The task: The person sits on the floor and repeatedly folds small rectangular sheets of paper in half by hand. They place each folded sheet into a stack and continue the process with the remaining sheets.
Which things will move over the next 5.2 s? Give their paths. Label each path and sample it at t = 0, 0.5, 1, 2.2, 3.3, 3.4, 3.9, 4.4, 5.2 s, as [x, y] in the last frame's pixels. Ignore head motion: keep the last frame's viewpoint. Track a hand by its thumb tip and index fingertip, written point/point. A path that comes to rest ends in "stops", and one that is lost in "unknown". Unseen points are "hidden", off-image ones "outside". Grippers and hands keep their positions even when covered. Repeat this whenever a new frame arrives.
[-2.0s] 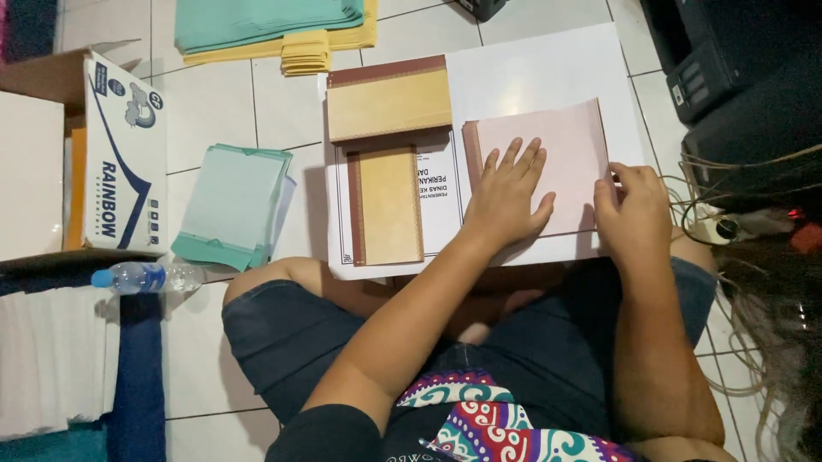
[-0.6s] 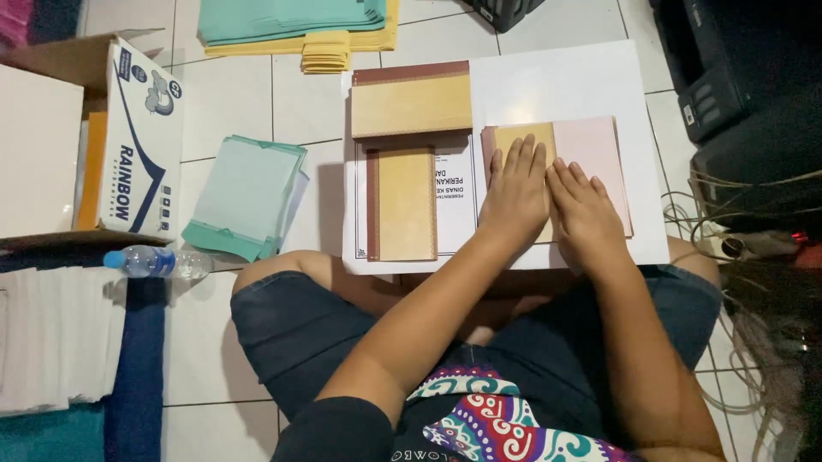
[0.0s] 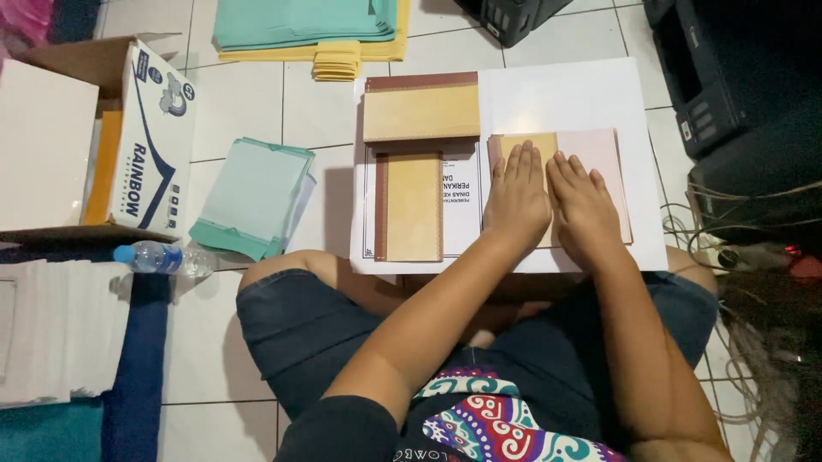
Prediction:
pink and tan paper sheet with brown border: [525, 190] [524, 188] [524, 192] [524, 193] [531, 195] [530, 193] [528, 220] [494, 234] [408, 204]
left hand: [535, 191]/[537, 151] [539, 191]/[536, 150] [553, 171]/[559, 140] [547, 171]/[552, 140] [555, 175]/[555, 144] [561, 189]/[564, 158] [535, 288]/[559, 219] [462, 276]/[502, 235] [403, 248]/[428, 210]
right hand: [567, 206]/[548, 160] [564, 182]/[570, 146] [564, 215]/[561, 181] [565, 205]/[560, 168] [568, 202]/[561, 173] [567, 203]/[561, 175] [580, 196]/[568, 167] [551, 188]/[549, 157] [550, 185]/[557, 153]

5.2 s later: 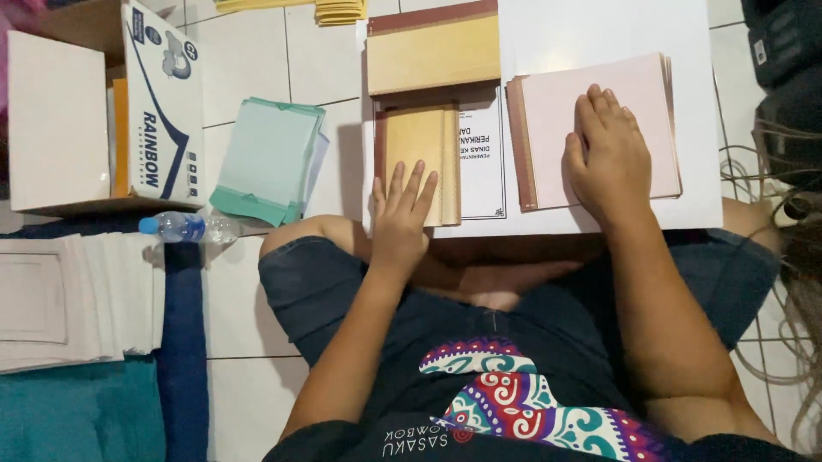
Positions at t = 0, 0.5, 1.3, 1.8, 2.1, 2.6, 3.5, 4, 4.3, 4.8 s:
pink and tan paper sheet with brown border: [592, 133] [592, 133] [592, 133] [585, 141] [586, 139] [588, 138] [583, 129] [588, 134] [569, 137] [549, 148]
left hand: [410, 215]/[434, 173] [462, 230]/[453, 180] [601, 174]/[598, 116] [603, 174]/[591, 120] [601, 171]/[586, 124] [595, 169]/[587, 124] [585, 139]/[575, 142] [582, 136]/[576, 147] [562, 139]/[573, 141] [569, 144]/[546, 77]
right hand: [574, 137]/[584, 98] [569, 141]/[578, 101] [618, 146]/[629, 116] [642, 158]/[661, 141] [651, 155]/[672, 139] [641, 158]/[675, 131] [605, 171]/[600, 142] [585, 170]/[602, 136] [623, 156]/[636, 128] [587, 164]/[584, 165]

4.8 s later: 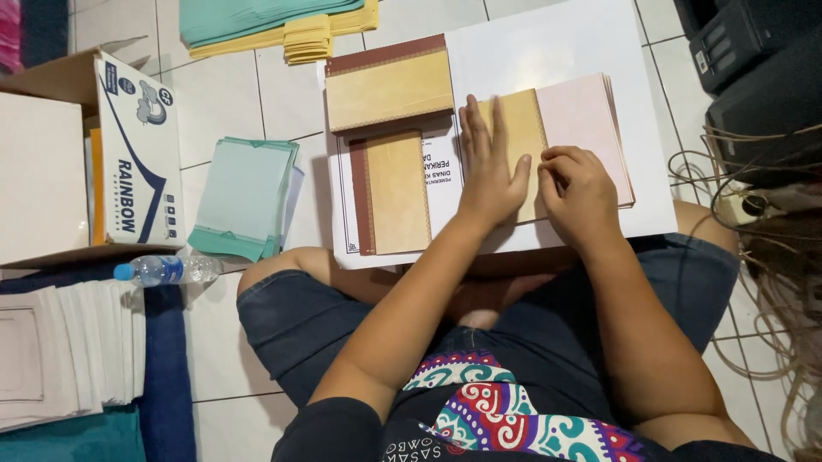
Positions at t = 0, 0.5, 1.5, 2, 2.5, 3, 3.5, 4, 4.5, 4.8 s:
pink and tan paper sheet with brown border: [509, 159] [505, 160] [509, 160] [509, 163] [512, 162] [513, 162] [513, 164] [515, 161] [518, 161] [515, 185]
left hand: [527, 154]/[497, 95] [526, 158]/[517, 120] [522, 158]/[510, 120] [530, 147]/[552, 106] [530, 137]/[527, 96] [530, 135]/[527, 95] [531, 139]/[528, 96] [525, 136]/[534, 94] [536, 162]/[548, 118] [561, 247]/[557, 181]
right hand: [545, 172]/[543, 173] [546, 189]/[531, 151] [528, 158]/[528, 116] [538, 178]/[539, 139] [543, 167]/[538, 127] [540, 167]/[536, 127] [545, 178]/[543, 137] [554, 154]/[549, 118] [583, 186]/[568, 156] [589, 187]/[575, 153]

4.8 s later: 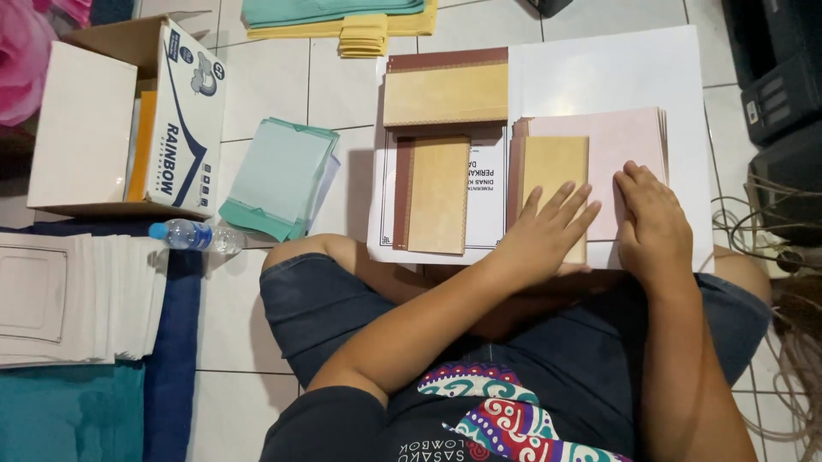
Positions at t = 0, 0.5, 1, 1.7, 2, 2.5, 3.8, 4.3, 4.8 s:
pink and tan paper sheet with brown border: [550, 199] [452, 194] [432, 195] stops
pink and tan paper sheet with brown border: [596, 169] [596, 169] [596, 169] [592, 171] [593, 170] [607, 168] [565, 173] [551, 172] [550, 173]
left hand: [588, 267]/[594, 201] [466, 251]/[487, 215] [530, 243]/[515, 190] [605, 201]/[595, 152] [600, 199]/[596, 151] [603, 180]/[597, 156] [560, 186]/[551, 116] [566, 180]/[563, 135] [565, 178]/[558, 134]
right hand: [627, 210]/[619, 175] [626, 206]/[620, 172] [625, 205]/[623, 171] [635, 197]/[658, 165] [646, 200]/[676, 182] [648, 208]/[647, 171] [588, 208]/[591, 172] [598, 212]/[581, 169] [596, 192]/[578, 148]

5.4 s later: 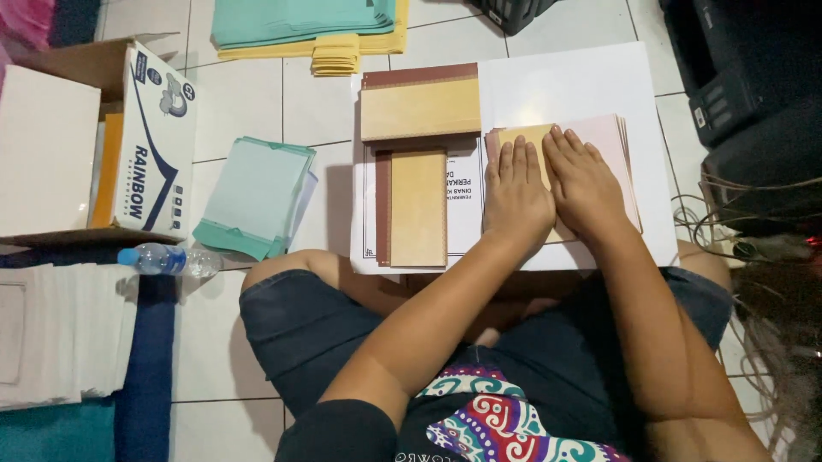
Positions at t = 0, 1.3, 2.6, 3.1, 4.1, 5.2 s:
pink and tan paper sheet with brown border: [528, 185] [525, 187] [518, 185] [524, 185] [493, 228] [418, 206]
left hand: [539, 190]/[531, 149] [545, 165]/[555, 130] [548, 154]/[552, 123] [551, 156]/[557, 125] [494, 265]/[518, 233] [582, 202]/[570, 163]
right hand: [556, 172]/[544, 137] [558, 187]/[561, 155] [561, 212]/[562, 176] [568, 201]/[564, 170] [587, 175]/[592, 143] [610, 178]/[646, 148]

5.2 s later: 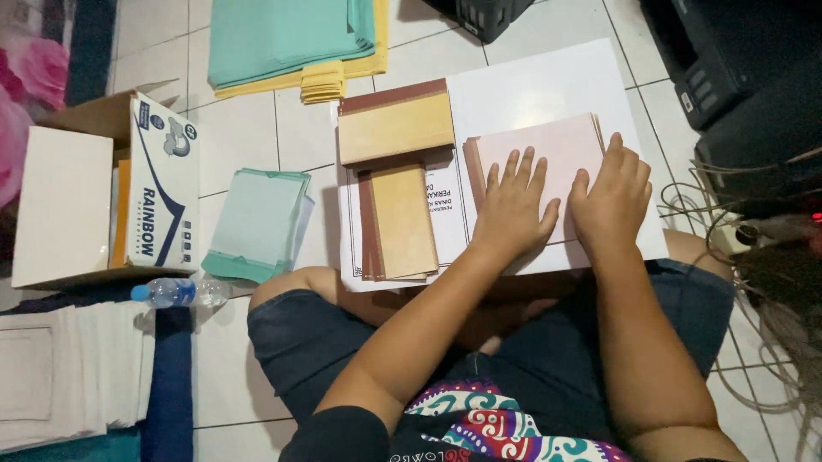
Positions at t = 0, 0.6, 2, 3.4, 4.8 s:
pink and tan paper sheet with brown border: [539, 184] [537, 182] [538, 181] [534, 180] [501, 194]
left hand: [557, 201]/[542, 162] [549, 198]/[538, 162] [548, 199]/[538, 169] [535, 192]/[531, 191] [517, 185]/[507, 147]
right hand: [583, 173]/[615, 139] [585, 177]/[609, 160] [588, 179]/[600, 160] [589, 182]/[575, 174] [524, 170]/[511, 135]

